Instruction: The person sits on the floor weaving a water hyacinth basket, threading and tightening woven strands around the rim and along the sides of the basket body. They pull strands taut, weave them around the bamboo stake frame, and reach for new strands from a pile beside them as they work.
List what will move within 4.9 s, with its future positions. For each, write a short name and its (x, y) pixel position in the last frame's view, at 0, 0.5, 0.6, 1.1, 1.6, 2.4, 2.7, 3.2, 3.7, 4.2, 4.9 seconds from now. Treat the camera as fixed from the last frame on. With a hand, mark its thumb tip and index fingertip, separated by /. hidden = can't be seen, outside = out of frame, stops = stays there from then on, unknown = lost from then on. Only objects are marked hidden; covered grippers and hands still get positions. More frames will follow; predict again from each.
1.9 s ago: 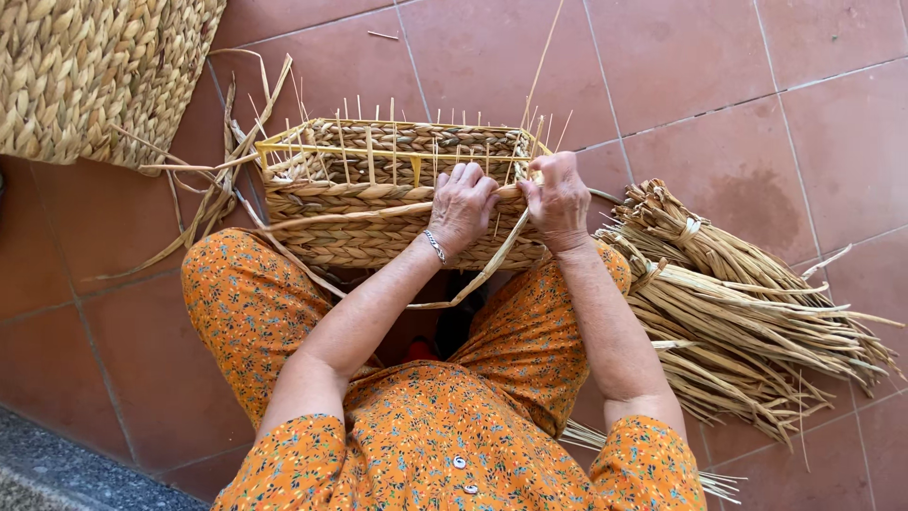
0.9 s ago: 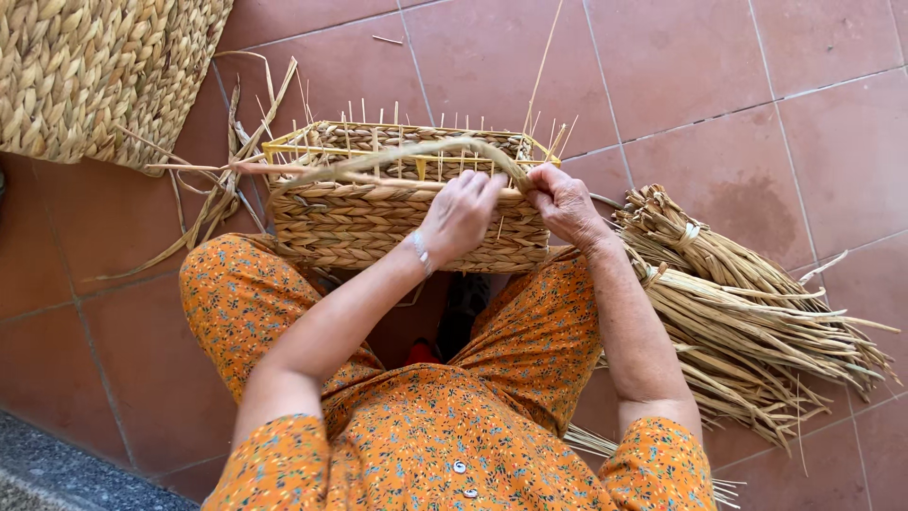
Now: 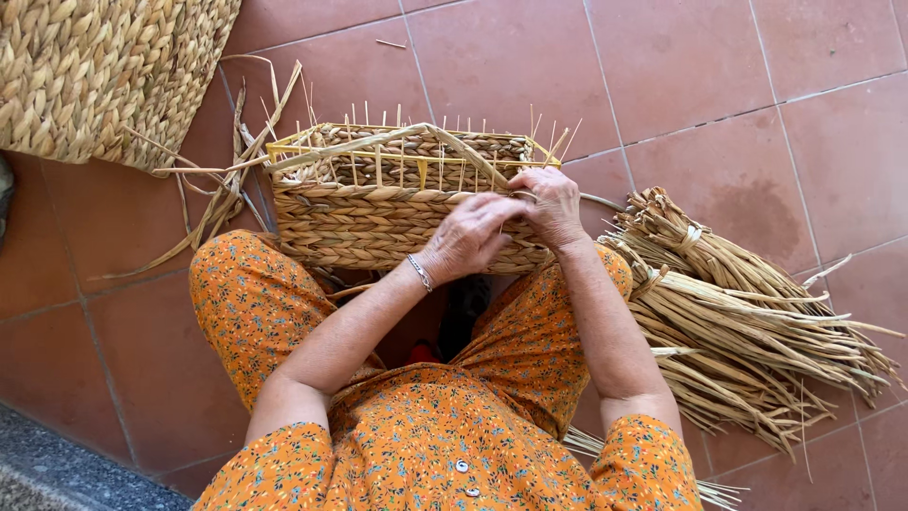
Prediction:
thick tan water hyacinth strand: (355, 290) (455, 243) (456, 240) (450, 246) (439, 265) (444, 87) (494, 70) (381, 159) (371, 229) (379, 197) (372, 228)
long pale water hyacinth strand: (390, 135) (377, 132) (381, 128) (358, 222) (374, 204) (361, 198) (358, 234) (414, 306) (412, 307) (452, 242) (424, 218)
left hand: (502, 232)/(515, 207) (486, 141)/(484, 141) (507, 142)/(506, 141) (448, 212)/(439, 213) (390, 212)/(377, 184) (482, 203)/(486, 195) (504, 180)/(494, 181) (489, 207)/(494, 196) (445, 205)/(437, 201) (452, 244)/(446, 233) (494, 179)/(484, 184)
right hand: (510, 191)/(513, 184) (519, 183)/(515, 179) (519, 183)/(517, 180) (507, 186)/(510, 186) (507, 183)/(508, 180) (514, 189)/(520, 184) (515, 190)/(515, 181) (500, 192)/(496, 185) (497, 183)/(500, 172) (492, 185)/(484, 177) (500, 186)/(499, 181)

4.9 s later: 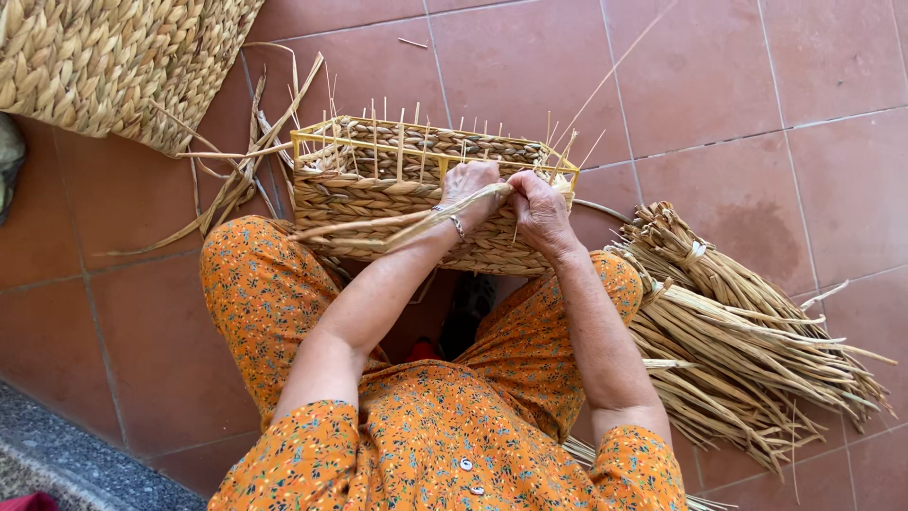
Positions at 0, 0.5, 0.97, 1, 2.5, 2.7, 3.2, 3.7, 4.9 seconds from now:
rectangular woven basket with yellow frame: (428, 196) (428, 196) (433, 195) (433, 197) (422, 198) (425, 198) (427, 199) (395, 186) (418, 193)
thick tan water hyacinth strand: (380, 223) (350, 254) (426, 236) (426, 235) (430, 151) (420, 102) (402, 191) (393, 181) (410, 183)
long pale water hyacinth strand: (433, 217) (401, 221) (405, 202) (398, 202) (355, 211) (353, 239) (421, 225) (390, 212) (418, 209)
slender cream water hyacinth strand: hidden hidden hidden hidden hidden hidden hidden (708, 327) (519, 215)
left hand: (505, 183)/(494, 187) (474, 198)/(485, 184) (403, 206)/(390, 209) (393, 205)/(374, 208) (467, 193)/(468, 189) (465, 211)/(472, 203) (417, 192)/(409, 185) (373, 175)/(364, 176) (402, 183)/(396, 179)
right hand: (510, 190)/(510, 185) (497, 188)/(495, 182) (498, 178)/(502, 182) (498, 178)/(501, 181) (488, 185)/(488, 180) (484, 182)/(484, 177) (473, 185)/(476, 181) (661, 301)/(660, 297) (533, 235)/(535, 225)

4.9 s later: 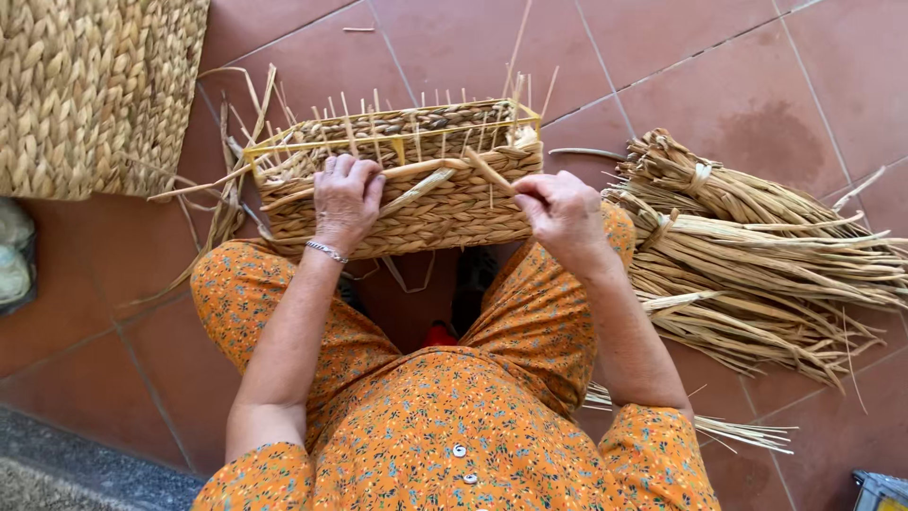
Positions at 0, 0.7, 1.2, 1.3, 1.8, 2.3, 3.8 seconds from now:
rectangular woven basket with yellow frame: (400, 182) (403, 177) (407, 179) (409, 178) (418, 178) stops
thick tan water hyacinth strand: (390, 173) (374, 162) (388, 162) (385, 165) (368, 176) (370, 175) (369, 183)
long pale water hyacinth strand: (404, 197) (421, 176) (424, 179) (426, 179) (336, 229) (393, 211) (365, 221)
slender cream water hyacinth strand: (499, 180) (532, 213) (502, 195) (493, 200) (431, 247) (394, 182) (381, 200)
left hand: (382, 176)/(375, 173) (411, 198)/(407, 184) (408, 191)/(403, 188) (410, 194)/(404, 190) (408, 196)/(410, 180) (432, 215)/(426, 211) (466, 163)/(465, 154)
right hand: (517, 197)/(517, 187) (463, 200)/(457, 182) (568, 221)/(573, 218) (559, 209)/(563, 208) (470, 188)/(469, 167) (459, 161)/(473, 140) (478, 174)/(476, 170)

